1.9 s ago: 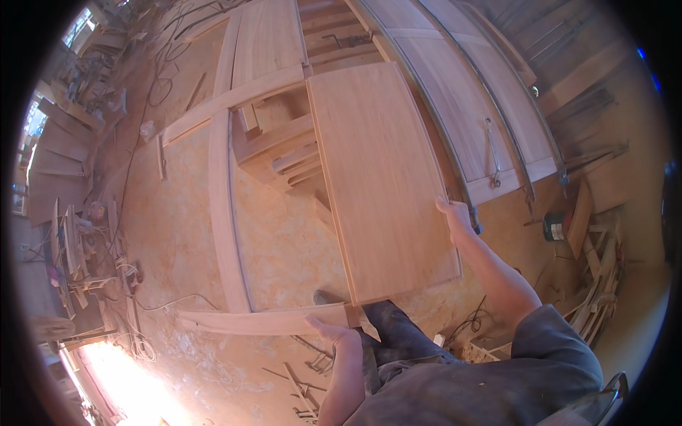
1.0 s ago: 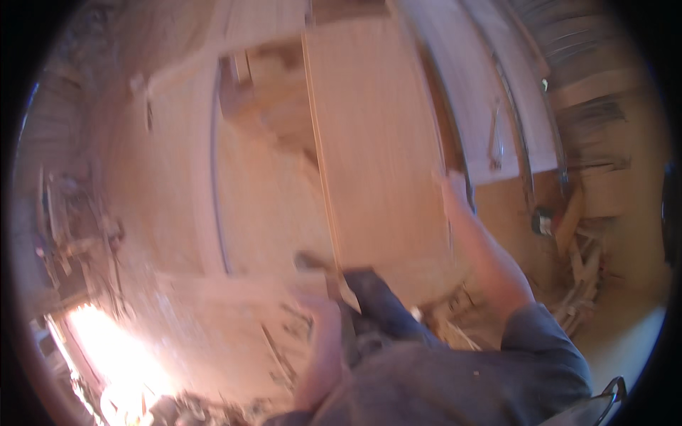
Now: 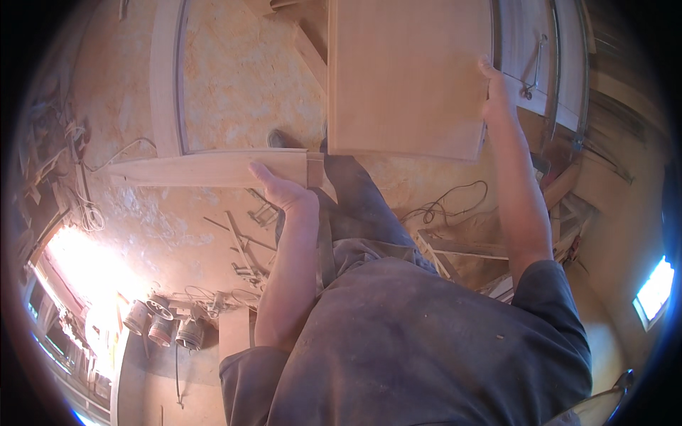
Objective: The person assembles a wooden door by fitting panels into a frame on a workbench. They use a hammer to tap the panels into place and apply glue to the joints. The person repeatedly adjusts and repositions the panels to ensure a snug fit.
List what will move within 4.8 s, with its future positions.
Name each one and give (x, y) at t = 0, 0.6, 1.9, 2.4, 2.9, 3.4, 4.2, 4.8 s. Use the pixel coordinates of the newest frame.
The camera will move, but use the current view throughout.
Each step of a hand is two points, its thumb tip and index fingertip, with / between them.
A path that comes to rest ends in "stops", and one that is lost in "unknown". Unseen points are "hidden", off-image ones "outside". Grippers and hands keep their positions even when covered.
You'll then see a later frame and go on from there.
tan wooden door panel: (411, 45) (397, 47) (367, 15) (363, 3) outside outside outside (250, 4)
left hand: (250, 165)/(264, 160) (252, 162)/(268, 161) (150, 18)/(160, 25) outside/(174, 3) outside/(173, 8) (173, 1)/(172, 9) (175, 18)/(182, 21) (160, 66)/(170, 75)
right hand: (477, 54)/(466, 60) (461, 60)/(458, 68) outside/(440, 4) outside outside outside outside/(333, 0) (393, 200)/(374, 197)

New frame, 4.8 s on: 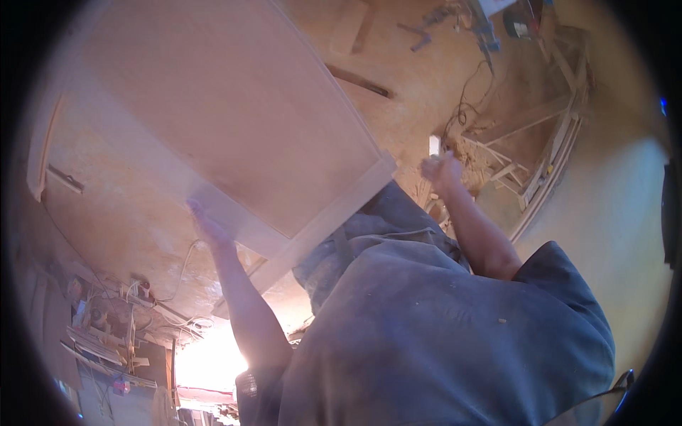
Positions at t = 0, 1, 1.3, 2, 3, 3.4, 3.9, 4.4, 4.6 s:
tan wooden door panel: (218, 91) (235, 86) (232, 63) (237, 50) (291, 56) stops
wooden door frame with cross rails: (75, 59) hidden hidden hidden (82, 35) stops
left hand: (188, 201)/(197, 194) (227, 191)/(238, 182) (229, 179)/(238, 172) (215, 183)/(232, 163) (356, 148)/(342, 132) (589, 238)/(590, 237) (518, 166)/(513, 154) (430, 216)/(413, 210) (443, 212)/(425, 208)
right hand: (448, 149)/(431, 154) (380, 177)/(362, 169) (387, 157)/(367, 145) (385, 157)/(367, 147) (574, 240)/(573, 233) (584, 232)/(585, 222) (541, 140)/(538, 138) (541, 129)/(538, 128) (542, 134)/(540, 132)

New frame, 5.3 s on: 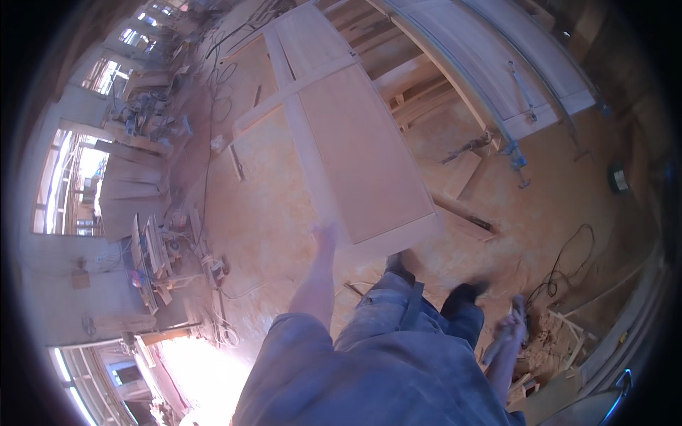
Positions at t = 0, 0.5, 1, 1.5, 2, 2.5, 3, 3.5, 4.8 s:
tan wooden door panel: (362, 151) (358, 148) (344, 141) (343, 137) (341, 131) (341, 127) (342, 125) (343, 123) (341, 118)
wooden door frame with cross rails: (287, 92) (288, 89) (278, 91) (279, 87) stops
metal-headed hammer: (509, 325) (421, 321) (399, 307) (399, 315) (397, 320) (398, 312) (399, 309) (380, 289) (338, 158)
left hand: (336, 223)/(324, 220) (335, 190)/(328, 194) (330, 189)/(324, 194) (331, 186)/(322, 192) (329, 183)/(321, 188) (329, 179)/(323, 183) (331, 176)/(323, 180) (330, 174)/(322, 179) (325, 221)/(320, 217)
right hand: (520, 311)/(519, 310) (417, 312)/(418, 315) (395, 297)/(396, 305) (397, 299)/(398, 305) (396, 302)/(396, 307) (397, 300)/(398, 304) (398, 296)/(399, 302) (383, 273)/(385, 281) (338, 157)/(342, 160)

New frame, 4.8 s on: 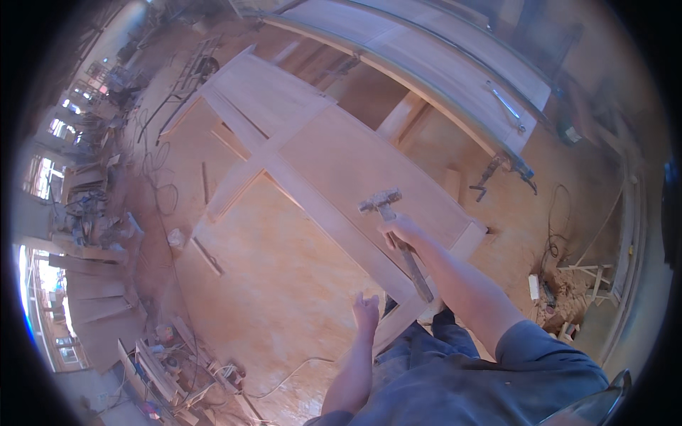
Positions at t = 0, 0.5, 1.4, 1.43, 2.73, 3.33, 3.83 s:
tan wooden door panel: (373, 181) (373, 181) (373, 181) (373, 181) (340, 175) (354, 179) (358, 173)
pale wooden door panel: (266, 94) (266, 94) (266, 94) (266, 94) (258, 93) (258, 90) (278, 113)
metal-headed hammer: (396, 232) (392, 230) (388, 228) (388, 227) hidden (360, 214) (360, 214)
left hand: (377, 297)/(363, 293) (378, 331)/(363, 322) (265, 371)/(257, 361) (255, 373)/(247, 364) (247, 197)/(244, 200) (247, 207)/(241, 202) (250, 203)/(244, 201)
right hand: (381, 228)/(387, 231) (411, 262)/(413, 258) (404, 253)/(411, 251) (402, 252)/(409, 249) (308, 89)/(314, 92) (303, 89)/(316, 92) (399, 168)/(403, 169)

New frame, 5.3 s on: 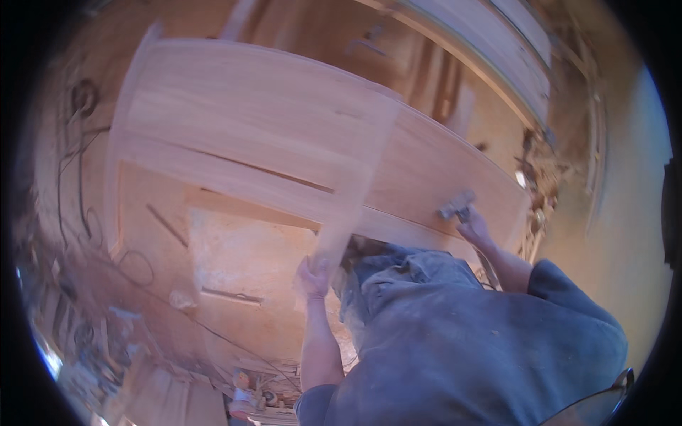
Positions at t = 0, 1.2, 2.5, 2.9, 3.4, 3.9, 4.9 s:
wooden door frame with cross rails: (343, 213) (333, 194) (348, 215) stops
pale wooden door panel: (250, 109) (254, 98) (260, 108) (265, 129) (272, 127) (273, 130) (267, 136)
metal-headed hammer: (466, 222) (458, 214) (373, 46) (365, 43) (365, 38) (369, 47) (371, 48)
left hand: (325, 261)/(306, 257) (291, 243)/(290, 243) (326, 261)/(310, 259) (328, 262)/(312, 260) stops
right hand: (461, 224)/(463, 210) (435, 209)/(439, 204) (386, 57)/(395, 61) (377, 54)/(384, 51) (377, 47)/(383, 45) (378, 55)/(379, 51) (381, 59)/(386, 56)

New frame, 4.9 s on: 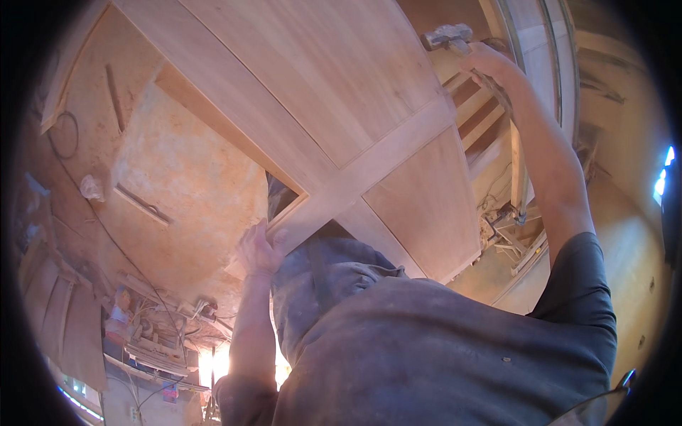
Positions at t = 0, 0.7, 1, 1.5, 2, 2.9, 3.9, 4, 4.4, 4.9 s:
tan wooden door panel: (426, 204) (410, 207) (430, 198) (436, 217) (445, 237) (445, 237) (445, 237) (445, 237) (445, 237) hidden
pale wooden door panel: (318, 59) (306, 21) (310, 27) (332, 15) (311, 10) (311, 10) (311, 10) (311, 10) (311, 10) hidden
metal-headed hammer: (467, 55) (458, 178) (417, 218) (423, 224) (423, 224) (423, 224) (423, 224) (423, 224) (423, 224) hidden
left hand: (285, 232)/(264, 220) (276, 229)/(255, 219) (273, 223)/(260, 217) (269, 224)/(258, 201) (235, 261)/(220, 243) (372, 311)/(379, 295) (376, 313)/(370, 308) (393, 310)/(384, 306) (469, 271)/(465, 261) (537, 206)/(537, 195)
right hand: (463, 69)/(469, 71) (443, 173)/(447, 168) (407, 225)/(409, 216) (380, 306)/(385, 298) (277, 338)/(277, 334) (325, 351)/(327, 349) (442, 302)/(440, 302) (452, 294)/(450, 294) (510, 255)/(509, 252) (515, 249)/(515, 247)

